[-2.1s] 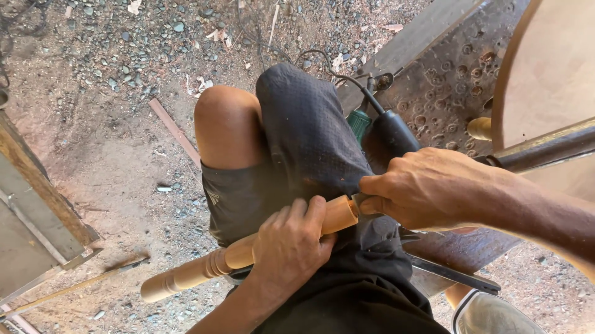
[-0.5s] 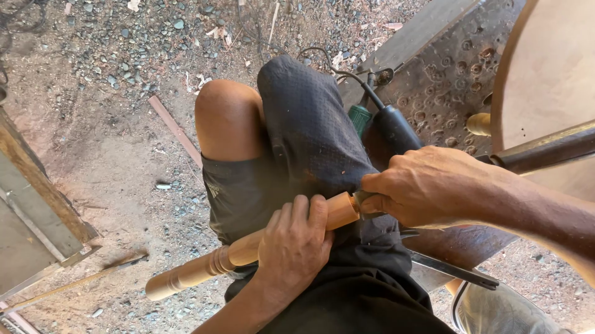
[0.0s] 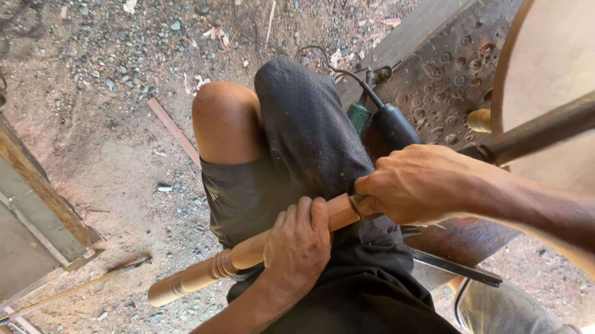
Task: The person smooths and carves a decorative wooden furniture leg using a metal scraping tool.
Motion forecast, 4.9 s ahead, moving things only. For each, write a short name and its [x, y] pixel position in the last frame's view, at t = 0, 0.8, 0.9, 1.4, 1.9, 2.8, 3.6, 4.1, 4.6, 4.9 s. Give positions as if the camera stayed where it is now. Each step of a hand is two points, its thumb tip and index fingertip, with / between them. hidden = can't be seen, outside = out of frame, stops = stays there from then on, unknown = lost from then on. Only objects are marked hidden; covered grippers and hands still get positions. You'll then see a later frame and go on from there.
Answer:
turned wooden furniture leg: [251, 251] [241, 254] [241, 254] [242, 253] [237, 254] [231, 257] [242, 255] [245, 255] [249, 257] [251, 256]
wide metal chisel with long handle: [488, 153] [485, 159] [483, 159] [482, 159] [486, 153] [478, 156] [508, 160] [492, 161] [483, 159] [502, 158]
left hand: [321, 220]/[319, 202] [328, 234]/[311, 212] [328, 233]/[311, 211] [329, 234]/[314, 217] [326, 237]/[313, 217] [325, 238]/[320, 219] [328, 235]/[314, 216] [330, 233]/[316, 213] [328, 227]/[318, 216] [331, 232]/[315, 219]
right hand: [374, 205]/[379, 199] [366, 205]/[376, 197] [364, 205]/[374, 197] [372, 201]/[376, 199] [365, 209]/[377, 201] [369, 203]/[375, 198] [383, 203]/[393, 205] [371, 203]/[378, 199] [379, 205]/[380, 202] [379, 206]/[390, 207]

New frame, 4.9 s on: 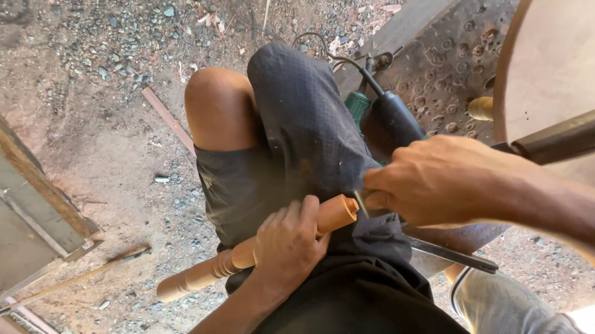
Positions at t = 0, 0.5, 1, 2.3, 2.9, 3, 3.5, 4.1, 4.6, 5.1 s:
wide metal chisel with long handle: [507, 152] [496, 161] [483, 153] [486, 155] [483, 156] [483, 156] [481, 152] [476, 151] [471, 149] [493, 141]
right hand: [378, 201]/[389, 203] [376, 199]/[383, 198] [365, 202]/[376, 195] [357, 206]/[364, 204] [355, 203]/[365, 205] [356, 203]/[364, 205] [355, 204]/[362, 203] [357, 206]/[365, 200] [363, 207]/[367, 200] [371, 207]/[386, 203]

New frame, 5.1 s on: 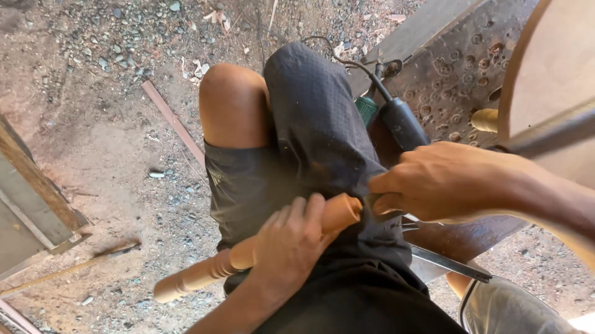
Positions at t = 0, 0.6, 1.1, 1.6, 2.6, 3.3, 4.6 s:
turned wooden furniture leg: [248, 252] [245, 246] [244, 245] [242, 245] [251, 248] [230, 239] [247, 225]
wide metal chisel with long handle: [504, 149] [497, 168] [492, 161] [485, 159] [482, 160] [388, 226] [331, 257]
left hand: [338, 228]/[318, 206] [330, 231]/[318, 207] [334, 234]/[319, 209] [333, 234]/[318, 210] [338, 238]/[324, 211] [245, 252]/[242, 219] [287, 296]/[256, 207]
right hand: [380, 208]/[395, 206] [364, 206]/[367, 201] [363, 206]/[358, 199] [363, 205]/[359, 199] [373, 208]/[375, 202] [397, 127]/[382, 167] [336, 255]/[325, 241]

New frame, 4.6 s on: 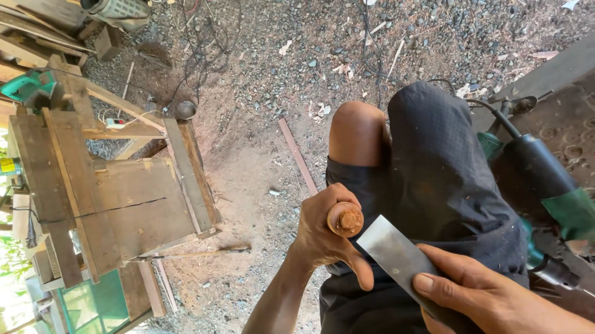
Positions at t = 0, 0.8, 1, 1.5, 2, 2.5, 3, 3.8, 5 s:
turned wooden furniture leg: [343, 220] [350, 225] [350, 226] [348, 226] [351, 230] [344, 214] [344, 213] [357, 226] [354, 218]
wide metal chisel with long handle: [418, 278] [419, 279] [418, 280] [419, 278] [414, 278] [445, 232] [422, 260] [419, 277] [422, 266]
left hand: [368, 285]/[352, 208] [372, 298]/[360, 220] [378, 295]/[361, 221] [373, 295]/[358, 222] [380, 291]/[360, 233] [372, 260]/[353, 201] [361, 274]/[356, 203] [388, 290]/[366, 226] [389, 279]/[366, 213]
right hand: [423, 275]/[414, 263] [415, 282]/[393, 269] [417, 285]/[394, 275] [420, 284]/[403, 270] [410, 284]/[393, 277] [453, 226]/[426, 234] [420, 261]/[399, 255] [415, 278]/[400, 275] [423, 266]/[402, 262]

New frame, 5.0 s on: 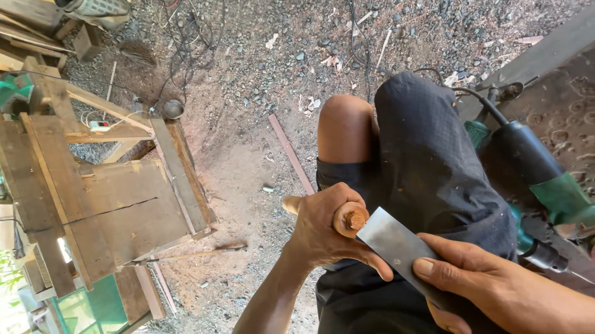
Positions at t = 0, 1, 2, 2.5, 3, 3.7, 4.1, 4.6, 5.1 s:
turned wooden furniture leg: [347, 218] [335, 218] [346, 210] [339, 213] [334, 205] [342, 206] [338, 213] [321, 200] [333, 208]
wide metal chisel with long handle: [418, 263] [430, 233] [411, 257] [400, 258] [432, 237] [407, 253] [399, 259] [417, 192] [408, 252]
left hand: [384, 278]/[359, 212] [372, 282]/[350, 206] [385, 280]/[355, 193] [370, 274]/[353, 202] [366, 228]/[336, 178] [373, 266]/[350, 197] [369, 274]/[351, 209] [358, 255]/[333, 188] [371, 281]/[338, 194]
right hand: [418, 262]/[398, 258] [434, 231]/[409, 223] [408, 261]/[389, 258] [396, 263]/[386, 267] [438, 231]/[423, 230] [402, 251]/[388, 257] [393, 260]/[383, 267] [427, 191]/[408, 196] [399, 248]/[393, 255]

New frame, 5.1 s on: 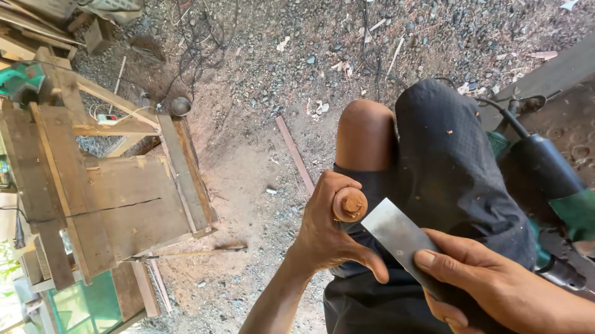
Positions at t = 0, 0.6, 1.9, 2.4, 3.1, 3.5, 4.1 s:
turned wooden furniture leg: [349, 205] [352, 209] [337, 214] [332, 198] [333, 192] [330, 203] [354, 213]
wide metal chisel with long handle: [423, 253] [418, 259] [397, 247] [414, 228] [385, 216] [422, 226] [422, 262]
left hand: [387, 280]/[355, 191] [388, 283]/[359, 194] [366, 257]/[356, 208] [363, 258]/[347, 195] [368, 226]/[350, 184] [358, 227]/[343, 182] [385, 278]/[363, 203]
right hand: [414, 249]/[406, 255] [412, 257]/[402, 265] [395, 247]/[379, 252] [417, 221]/[400, 229] [378, 211]/[372, 223] [423, 217]/[420, 236] [421, 257]/[401, 262]

